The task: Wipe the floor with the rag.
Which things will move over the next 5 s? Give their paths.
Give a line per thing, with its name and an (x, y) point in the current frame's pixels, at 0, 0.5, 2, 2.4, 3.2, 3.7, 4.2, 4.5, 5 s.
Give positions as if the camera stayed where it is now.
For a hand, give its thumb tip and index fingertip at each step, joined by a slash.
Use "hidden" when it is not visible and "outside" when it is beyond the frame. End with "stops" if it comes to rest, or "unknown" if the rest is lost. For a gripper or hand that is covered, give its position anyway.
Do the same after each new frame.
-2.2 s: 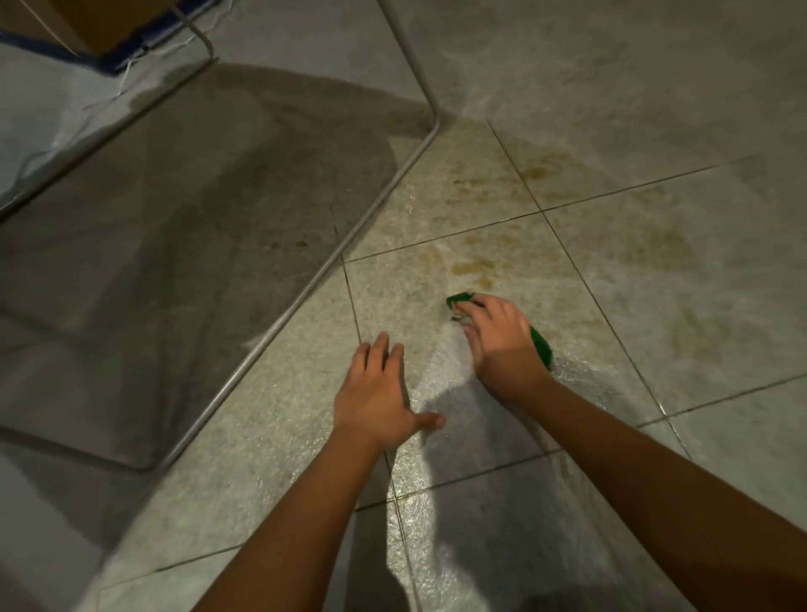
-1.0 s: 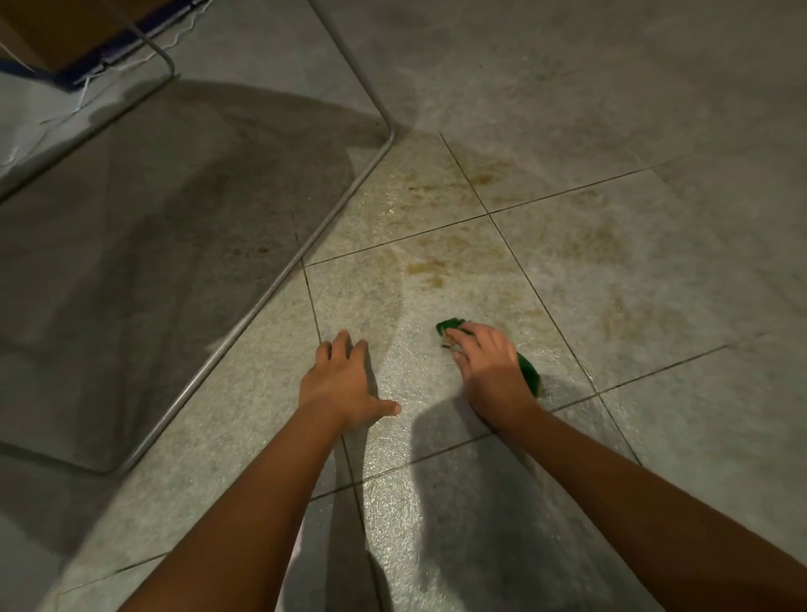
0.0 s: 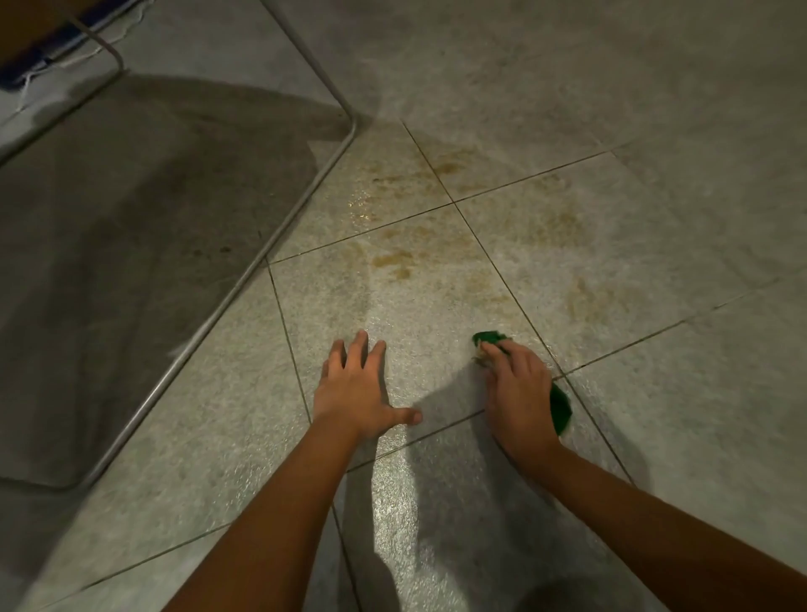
green rag: (525, 380) (549, 370) (611, 380) (570, 362) (556, 363) (542, 349) (615, 348) (582, 351) (604, 320)
left hand: (424, 411)/(380, 330) (423, 411)/(379, 330) (423, 412)/(379, 330) (432, 387)/(386, 326) (454, 371)/(403, 301) stops
right hand: (493, 386)/(487, 350) (516, 359)/(512, 339) (575, 363)/(580, 342) (535, 347)/(536, 326) (522, 355)/(516, 336) (506, 332)/(503, 314) (586, 328)/(599, 311) (546, 340)/(545, 322) (576, 296)/(580, 292)

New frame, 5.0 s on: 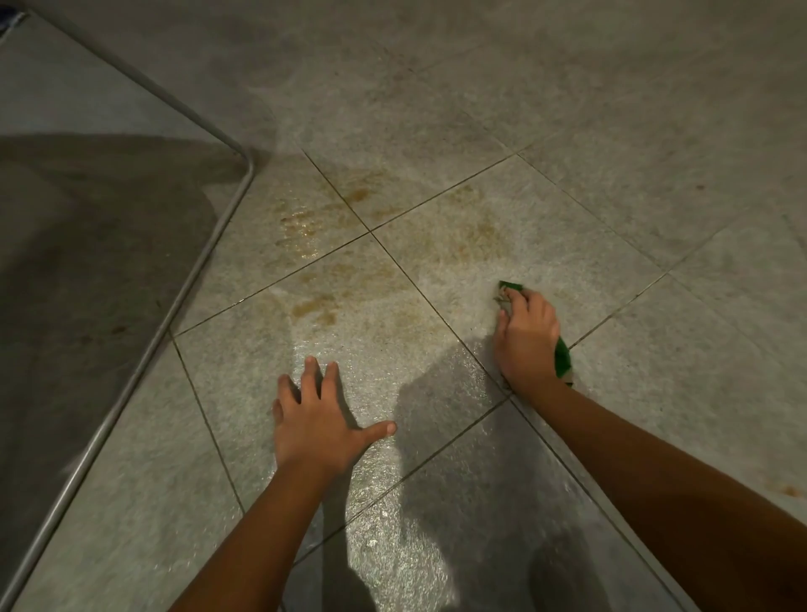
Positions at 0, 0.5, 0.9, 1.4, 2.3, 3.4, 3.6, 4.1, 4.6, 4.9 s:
green rag: (537, 331) (532, 347) (444, 354) (475, 352) (378, 362) (325, 358) (314, 322) (287, 346) (307, 322) (273, 303)
left hand: (396, 420)/(329, 352) (394, 421)/(329, 353) (341, 423)/(285, 362) (294, 432)/(242, 343) (294, 434)/(244, 345) (264, 410)/(204, 355) (263, 411)/(201, 355) (266, 411)/(201, 354) (268, 387)/(205, 328) (271, 386)/(205, 327)
right hand: (506, 312)/(511, 304) (497, 338)/(497, 320) (406, 341)/(408, 324) (445, 329)/(448, 313) (343, 351)/(329, 326) (301, 376)/(270, 349) (297, 334)/(270, 309) (264, 362)/(230, 335) (286, 332)/(264, 315) (245, 314)/(232, 301)

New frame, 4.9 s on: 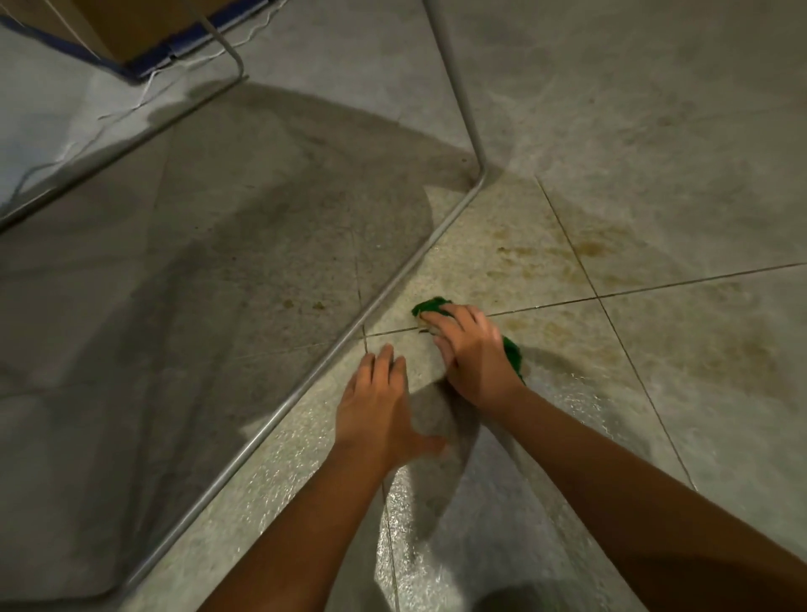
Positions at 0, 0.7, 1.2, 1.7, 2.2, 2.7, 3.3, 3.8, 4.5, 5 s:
green rag: (470, 338) (471, 310) (485, 352) (525, 380) (573, 402) (629, 388) (648, 398) (645, 399) (715, 441) (687, 416)
left hand: (449, 433)/(399, 338) (451, 436)/(397, 338) (451, 439)/(399, 340) (449, 444)/(399, 342) (507, 465)/(456, 364) (545, 469)/(469, 362) (548, 466)/(474, 361) (605, 497)/(529, 381) (610, 502)/(531, 383) (625, 482)/(542, 375)
right hand: (440, 340)/(428, 318) (442, 309)/(434, 291) (458, 358)/(440, 334) (487, 384)/(473, 363) (541, 406)/(523, 376) (597, 387)/(582, 358) (615, 395)/(600, 366) (616, 402)/(596, 372) (676, 444)/(666, 406) (652, 415)/(638, 385)

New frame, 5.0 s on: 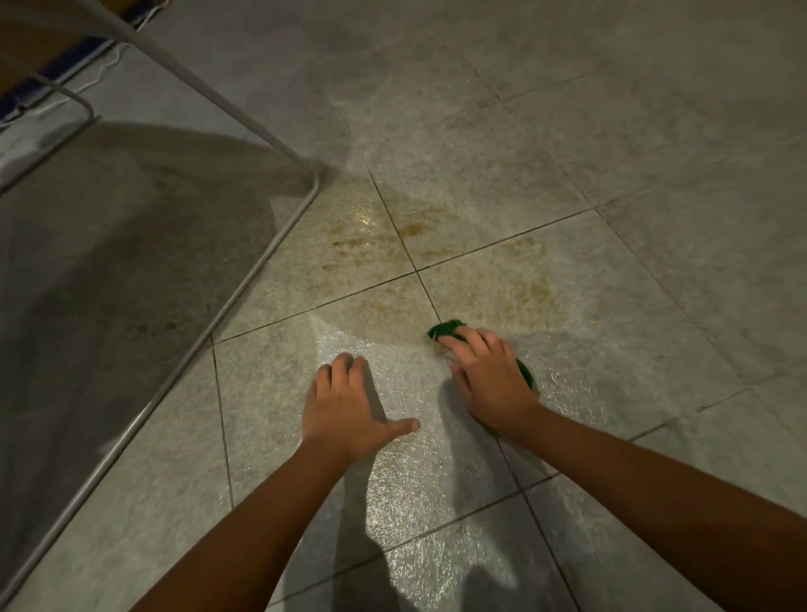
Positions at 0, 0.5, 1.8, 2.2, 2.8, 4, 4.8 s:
green rag: (483, 357) (543, 359) (573, 329) (571, 344) (578, 352) (483, 316) (441, 325)
left hand: (421, 421)/(361, 347) (444, 402)/(380, 330) (433, 384)/(370, 325) (433, 384)/(370, 325) (432, 386)/(370, 323) (363, 364)/(310, 306) (349, 366)/(294, 315)
right hand: (456, 362)/(446, 340) (511, 354)/(513, 330) (542, 313)/(546, 299) (550, 330)/(550, 310) (546, 335)/(545, 315) (452, 308)/(450, 278) (410, 329)/(409, 310)

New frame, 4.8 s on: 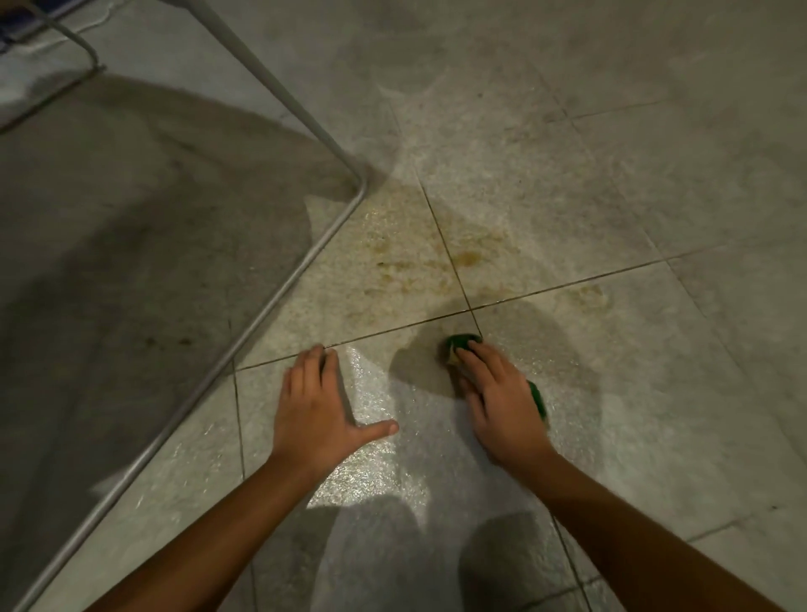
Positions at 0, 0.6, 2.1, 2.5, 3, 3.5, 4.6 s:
green rag: (498, 379) (460, 356) (421, 356) (388, 308) (365, 321) (397, 323) (405, 276)
left hand: (400, 426)/(330, 345) (365, 434)/(317, 345) (344, 436)/(299, 343) (349, 433)/(299, 353) (353, 394)/(300, 313) (348, 401)/(300, 313) (348, 339)/(326, 287)
right hand: (465, 380)/(460, 353) (427, 356)/(424, 333) (382, 349)/(383, 331) (354, 303)/(355, 291) (334, 326)/(323, 303) (356, 315)/(357, 298) (374, 261)/(374, 250)

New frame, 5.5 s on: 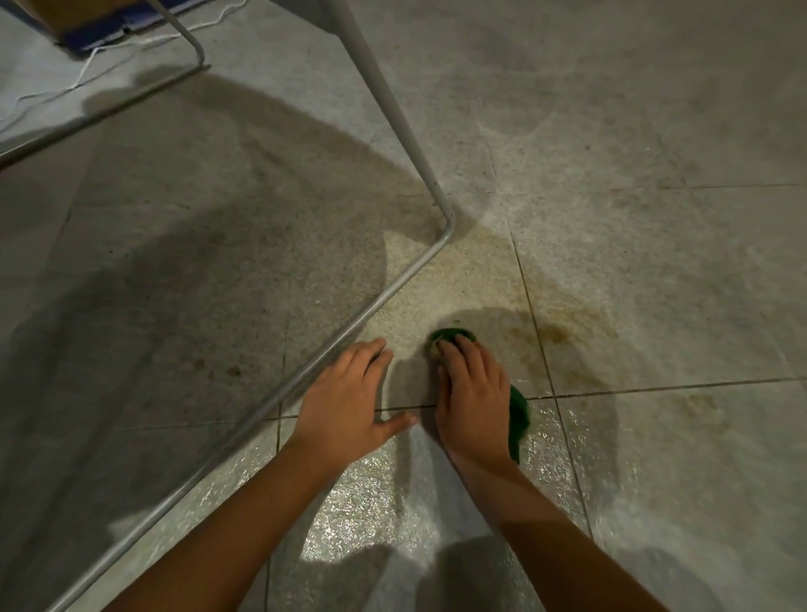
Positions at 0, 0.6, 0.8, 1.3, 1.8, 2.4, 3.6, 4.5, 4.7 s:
green rag: (483, 389) (509, 433) (514, 405) (529, 465) (561, 452) (612, 469) (713, 532) (706, 470) (705, 480)
left hand: (421, 414)/(388, 351) (422, 418)/(390, 342) (430, 417)/(395, 340) (437, 423)/(415, 352) (466, 483)/(430, 367) (466, 483)/(428, 366) (515, 461)/(453, 351) (513, 448)/(457, 346) (520, 433)/(461, 333)
right hand: (444, 362)/(444, 348) (464, 405)/(463, 387) (476, 392)/(469, 368) (483, 469)/(479, 419) (515, 428)/(528, 376) (574, 437)/(585, 414) (675, 489)/(680, 463) (672, 428)/(679, 409) (666, 449)/(659, 416)

